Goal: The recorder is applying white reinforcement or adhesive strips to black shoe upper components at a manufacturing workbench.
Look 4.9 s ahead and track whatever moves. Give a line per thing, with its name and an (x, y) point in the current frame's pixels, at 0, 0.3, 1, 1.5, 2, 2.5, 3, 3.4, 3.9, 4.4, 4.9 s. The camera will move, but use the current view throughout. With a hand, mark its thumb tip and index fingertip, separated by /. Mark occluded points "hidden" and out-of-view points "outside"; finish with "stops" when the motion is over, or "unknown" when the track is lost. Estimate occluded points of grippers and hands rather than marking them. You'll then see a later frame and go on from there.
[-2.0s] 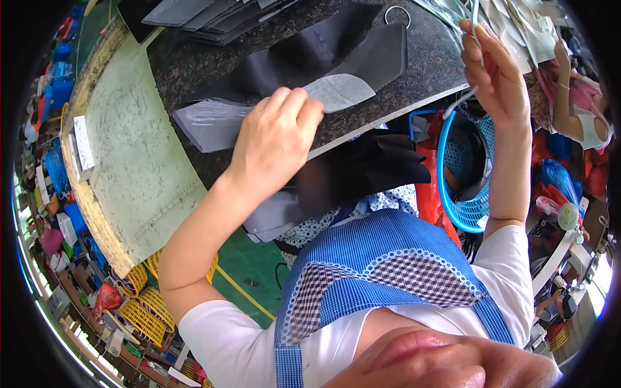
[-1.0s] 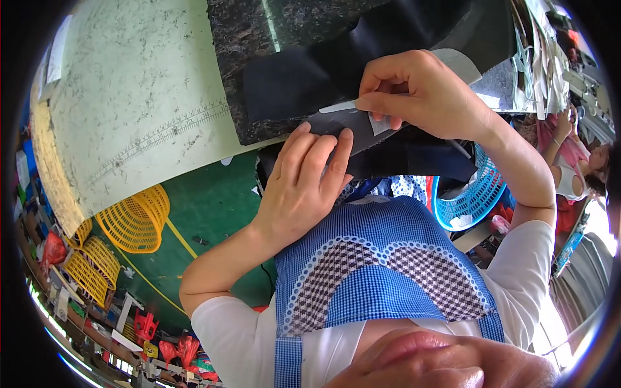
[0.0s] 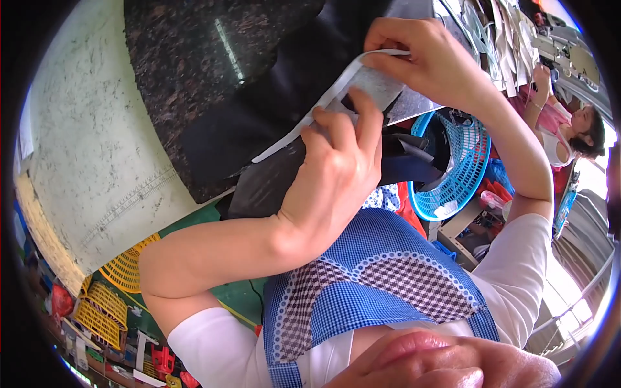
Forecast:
black shoe upper: (325, 97) (302, 94) (296, 97) (324, 76) (326, 105) (324, 101) (307, 123) (302, 120) (318, 126) (325, 97) (348, 184)
white reinforcement strip: (328, 97) (302, 94) (289, 103) (328, 79) hidden hidden hidden hidden hidden hidden hidden
left hand: (337, 141)/(342, 105) (324, 135)/(323, 108) (362, 121)/(365, 64) (309, 55)/outside (367, 122)/(360, 113) (332, 109)/(336, 114) (240, 144)/(247, 117) (219, 148)/(229, 132) (224, 201)/(226, 152) (306, 154)/(316, 114) unknown
right hand: (371, 62)/(377, 51) (388, 60)/(392, 56) (381, 47)/(386, 45) (390, 74)/(382, 45) (398, 39)/(394, 36) (392, 98)/(377, 77) (356, 134)/(348, 103) (324, 132)/(284, 112) (360, 143)/(328, 129) (348, 141)/(348, 129) (383, 175)/(376, 156)

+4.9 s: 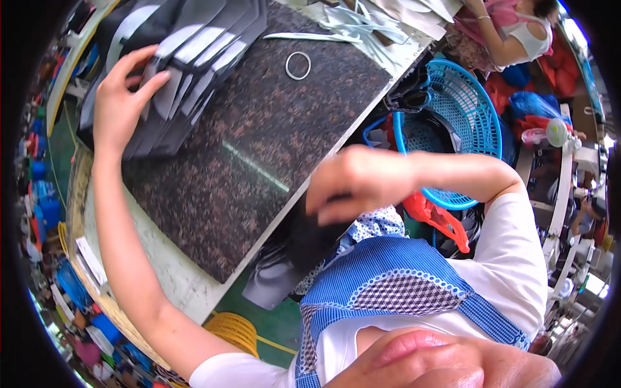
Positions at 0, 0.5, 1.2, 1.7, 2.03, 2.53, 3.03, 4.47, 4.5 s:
black shoe upper: (306, 238) (317, 226) stops
black shoe upper: (170, 53) (263, 162) (258, 168) stops
white reinforcement strip: hidden (363, 28) (332, 11) (329, 3) outside (300, 31) (319, 7) outside outside
left hand: (162, 72)/(158, 49) (269, 186)/(270, 176) (330, 5)/(326, 9) (289, 4)/(287, 3) (292, 10)/(291, 15) (288, 24)/(291, 33) (312, 11)/(288, 11) outside outside
right hand: (330, 218)/(320, 205) (355, 1)/(359, 2) outside (372, 7)/(360, 9) (389, 3)/(384, 5) outside (322, 22)/(330, 16) outside outside

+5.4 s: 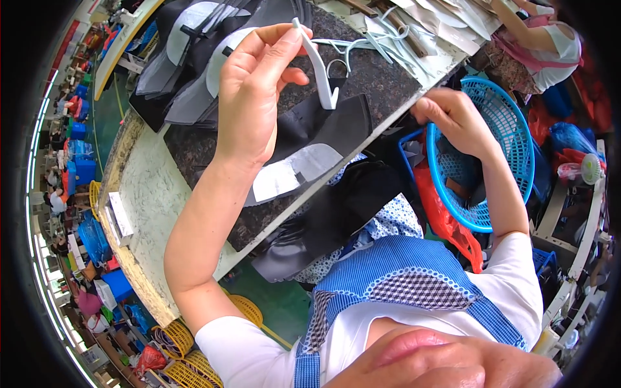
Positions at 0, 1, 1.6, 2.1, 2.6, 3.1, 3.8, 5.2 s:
black shoe upper: (289, 153) (309, 163) (307, 171) (305, 169) (302, 163) (298, 173) (284, 169) (280, 153)
white reinforcement strip: (318, 66) (286, 191) (287, 184) (292, 183) (295, 169) (294, 170) (277, 176) (286, 152)
left hand: (290, 35)/(303, 30) (319, 243)/(295, 213) (302, 238)/(295, 217) (310, 232)/(282, 201) (290, 221)/(283, 193) (311, 183)/(304, 157) (336, 170)/(310, 129) (277, 143)/(254, 129)
right hand: (415, 102)/(416, 111) (288, 192)/(288, 185) (277, 198)/(281, 186) (288, 182)/(297, 175) (306, 149)/(310, 138) (313, 122)/(319, 110) (314, 95)/(325, 87) (330, 135)/(318, 110)

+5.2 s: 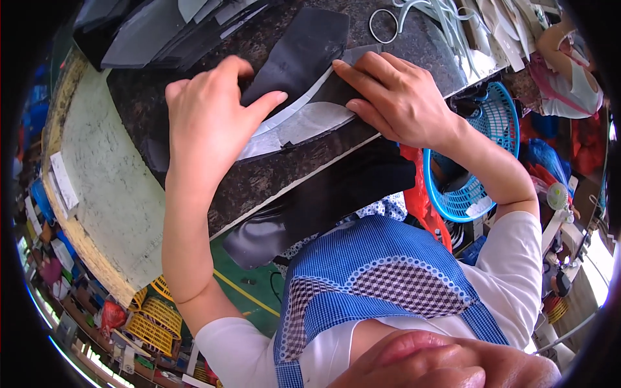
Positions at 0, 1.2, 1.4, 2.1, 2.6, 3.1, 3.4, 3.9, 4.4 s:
black shoe upper: (272, 107) (278, 129) (275, 142) (263, 161) (269, 165) (281, 138) (306, 203) (334, 199) (334, 199)
white reinforcement strip: (286, 112) (268, 130) hidden hidden hidden hidden hidden hidden hidden
black shoe upper: hidden hidden hidden hidden hidden hidden (169, 8) outside (303, 108)
left hand: (274, 96)/(243, 70) (245, 136)/(240, 116) (243, 160)/(257, 146) (215, 189)/(219, 173) (226, 220)/(216, 186) (276, 185)/(286, 142) (255, 90)/(251, 65) unknown
right hand: (352, 103)/(345, 65) (328, 98)/(321, 91) (327, 140)/(311, 129) (305, 162)/(258, 156) (330, 162)/(307, 155) (335, 143)/(313, 137) (337, 223)/(342, 214) (440, 23)/(431, 8) outside

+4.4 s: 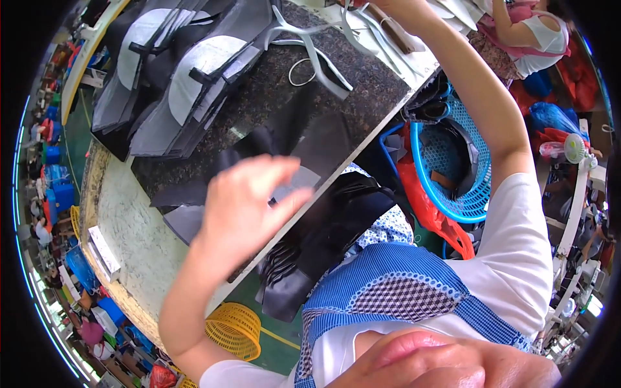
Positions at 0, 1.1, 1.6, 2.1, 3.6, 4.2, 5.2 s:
black shoe upper: (277, 170) (257, 181) (257, 181) (283, 173) (265, 186) (259, 188) (273, 201)
white reinforcement strip: (354, 24) (363, 20) (478, 46) (263, 235) (258, 185) (236, 215) (221, 243)
left hand: (310, 190)/(295, 164) (355, 44)/(335, 37) (232, 249)/(224, 235) (296, 267)/(273, 246) (277, 218)/(272, 196) (318, 175)/(280, 138) (303, 201)/(295, 197)
right hand: outside (483, 5)/(476, 3) (498, 62)/(472, 69) (268, 224)/(275, 215) (296, 134)/(303, 124) (312, 149)/(290, 129) (329, 155)/(300, 148)

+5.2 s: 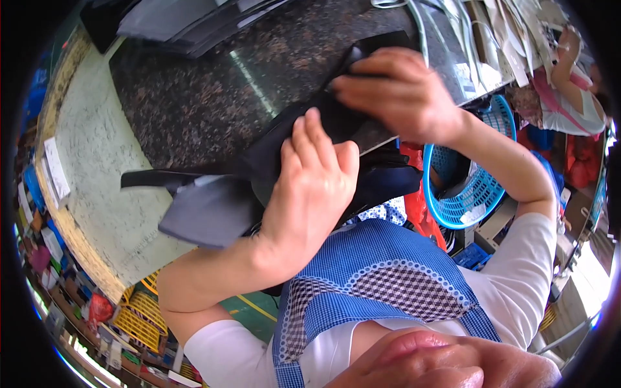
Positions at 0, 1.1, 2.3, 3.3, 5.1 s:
black shoe upper: (286, 141) (278, 155) (323, 190) (343, 200) (343, 200)
black shoe upper: hidden hidden outside (281, 108) (332, 115)
white reinforcement strip: hidden hidden hidden (454, 13) outside
left hand: (330, 154)/(322, 146) (217, 191)/(226, 166) (266, 33)/(272, 3) (308, 172)/(303, 144) (426, 3)/outside
right hand: (381, 116)/(356, 95) (308, 163)/(258, 153) (338, 214)/(337, 203) outside (440, 12)/(446, 2)

